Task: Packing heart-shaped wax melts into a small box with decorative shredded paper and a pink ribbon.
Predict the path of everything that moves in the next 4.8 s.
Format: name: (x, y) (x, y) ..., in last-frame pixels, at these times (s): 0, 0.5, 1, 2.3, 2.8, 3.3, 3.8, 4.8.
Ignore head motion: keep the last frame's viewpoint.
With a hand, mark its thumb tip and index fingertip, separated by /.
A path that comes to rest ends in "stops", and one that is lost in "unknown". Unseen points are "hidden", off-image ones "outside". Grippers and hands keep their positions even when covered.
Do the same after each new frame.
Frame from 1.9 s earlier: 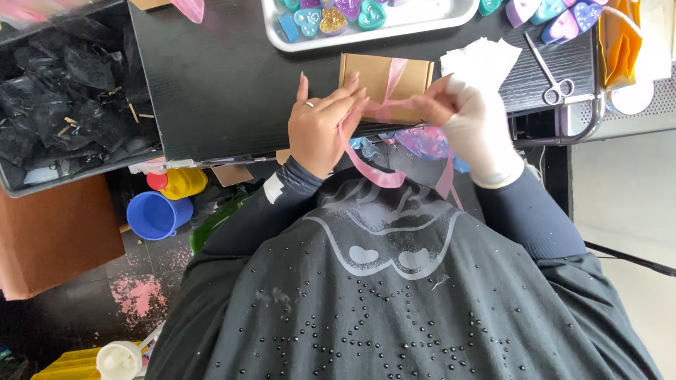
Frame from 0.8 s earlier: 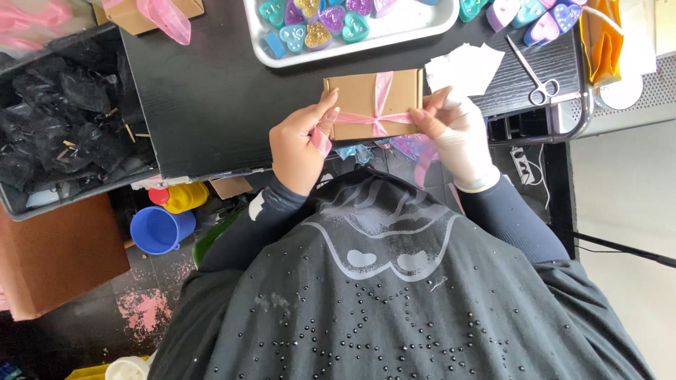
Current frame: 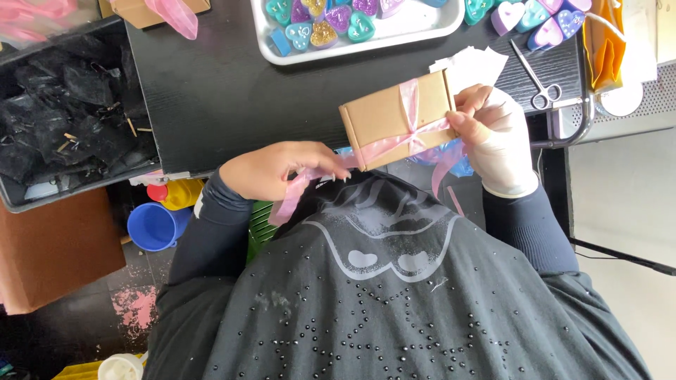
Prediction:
small brown cardboard box: (398, 120) (390, 127) (377, 120) (352, 114) (359, 109) (363, 106) (361, 104) (360, 119)
sheer pink ribbon: (413, 135) (402, 144) (390, 137) (354, 131) (366, 124) (368, 109) (386, 114) (366, 119)
left hand: (303, 178)/(339, 174) (316, 170)/(344, 160) (339, 133)/(346, 140) (298, 104)/(326, 112) (327, 103)/(326, 114) (336, 98)/(303, 66) (386, 133)/(376, 103) (181, 58)/(201, 54)
right hand: (454, 119)/(465, 120) (444, 124)/(455, 127) (437, 125)/(446, 127) (413, 151)/(408, 141) (427, 120)/(435, 123) (398, 112)/(398, 114) (401, 115)/(402, 121) (390, 124)/(395, 134)

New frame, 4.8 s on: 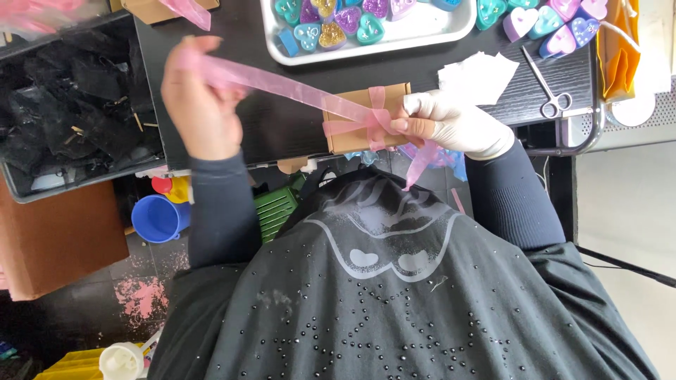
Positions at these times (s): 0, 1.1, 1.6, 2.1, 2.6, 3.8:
small brown cardboard box: (368, 118) (367, 119) (366, 116) (365, 115) (361, 125) (385, 100)
sheer pink ribbon: (374, 118) (380, 127) (384, 124) (387, 119) (384, 120) (392, 132)
left hand: (193, 49)/(212, 46) (383, 137)/(362, 114) (378, 127)/(381, 95) (384, 122)/(390, 69) (371, 126)/(388, 59) (393, 107)/(445, 88)
right hand: (398, 124)/(402, 134) (417, 122)/(422, 133) (424, 121)/(422, 134) (422, 123)/(421, 132) (407, 110)/(408, 112) (395, 187)/(401, 181)

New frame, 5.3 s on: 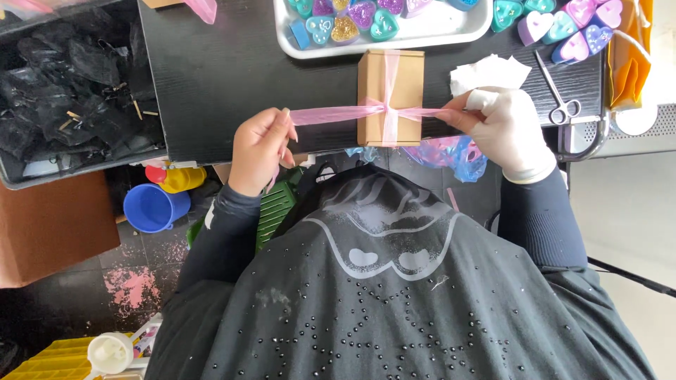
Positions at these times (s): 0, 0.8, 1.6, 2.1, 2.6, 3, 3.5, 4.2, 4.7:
small brown cardboard box: (391, 97) (394, 113) (394, 109) (399, 111) (396, 113) (395, 113) (398, 111) (400, 106) (400, 117)
sheer pink ribbon: (387, 110) (383, 124) (375, 118) (381, 124) (386, 128) (391, 123) (387, 118) (391, 122) (393, 130)
left hand: (287, 116)/(294, 140) (279, 96)/(285, 121) (318, 183)/(321, 177) (370, 130)/(379, 126) (382, 134)/(386, 129) (383, 133)/(395, 136) (392, 129)/(402, 91) (389, 119)/(395, 116) (390, 126)/(397, 123)
right hand: (440, 117)/(450, 109) (431, 152)/(433, 147) (428, 160)/(421, 151) (428, 162)/(426, 154) (427, 153)/(428, 145) (432, 107)/(439, 109) (379, 141)/(387, 144) (400, 133)/(415, 132) (405, 123)/(416, 118)

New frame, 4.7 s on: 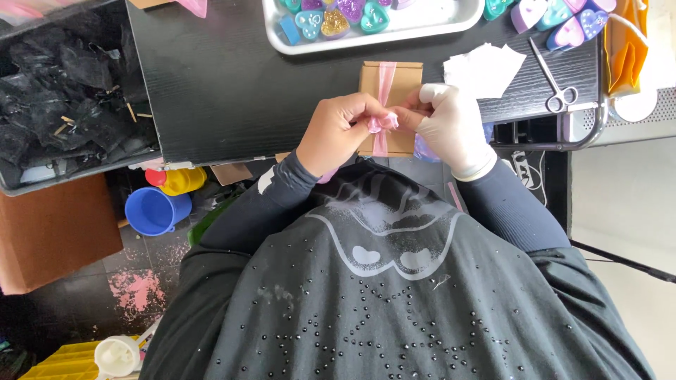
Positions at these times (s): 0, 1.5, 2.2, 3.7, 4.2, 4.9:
sheer pink ribbon: (382, 122) (383, 113) (383, 118) (388, 113) stops
left hand: (380, 119)/(386, 116) (356, 109)/(345, 96) (366, 146)/(352, 125) (349, 122)/(346, 129) (349, 123)/(346, 132) (353, 104)/(351, 99)
right hand: (395, 115)/(406, 109) (413, 107)/(427, 103) (416, 105)/(424, 103) (433, 93)/(437, 96) (427, 99)/(435, 100) (423, 108)/(432, 91)

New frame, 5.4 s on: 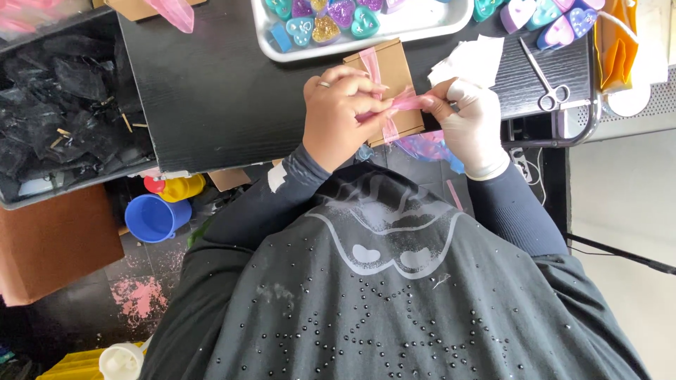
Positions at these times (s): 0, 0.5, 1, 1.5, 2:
left hand: (391, 113)/(387, 105) (386, 112)/(382, 104) (387, 110)/(380, 104) (387, 111)/(382, 103) (383, 104)/(380, 85)
right hand: (422, 100)/(430, 101) (443, 83)/(438, 91) (429, 97)/(425, 103) (454, 82)/(446, 93) (428, 106)/(456, 67)

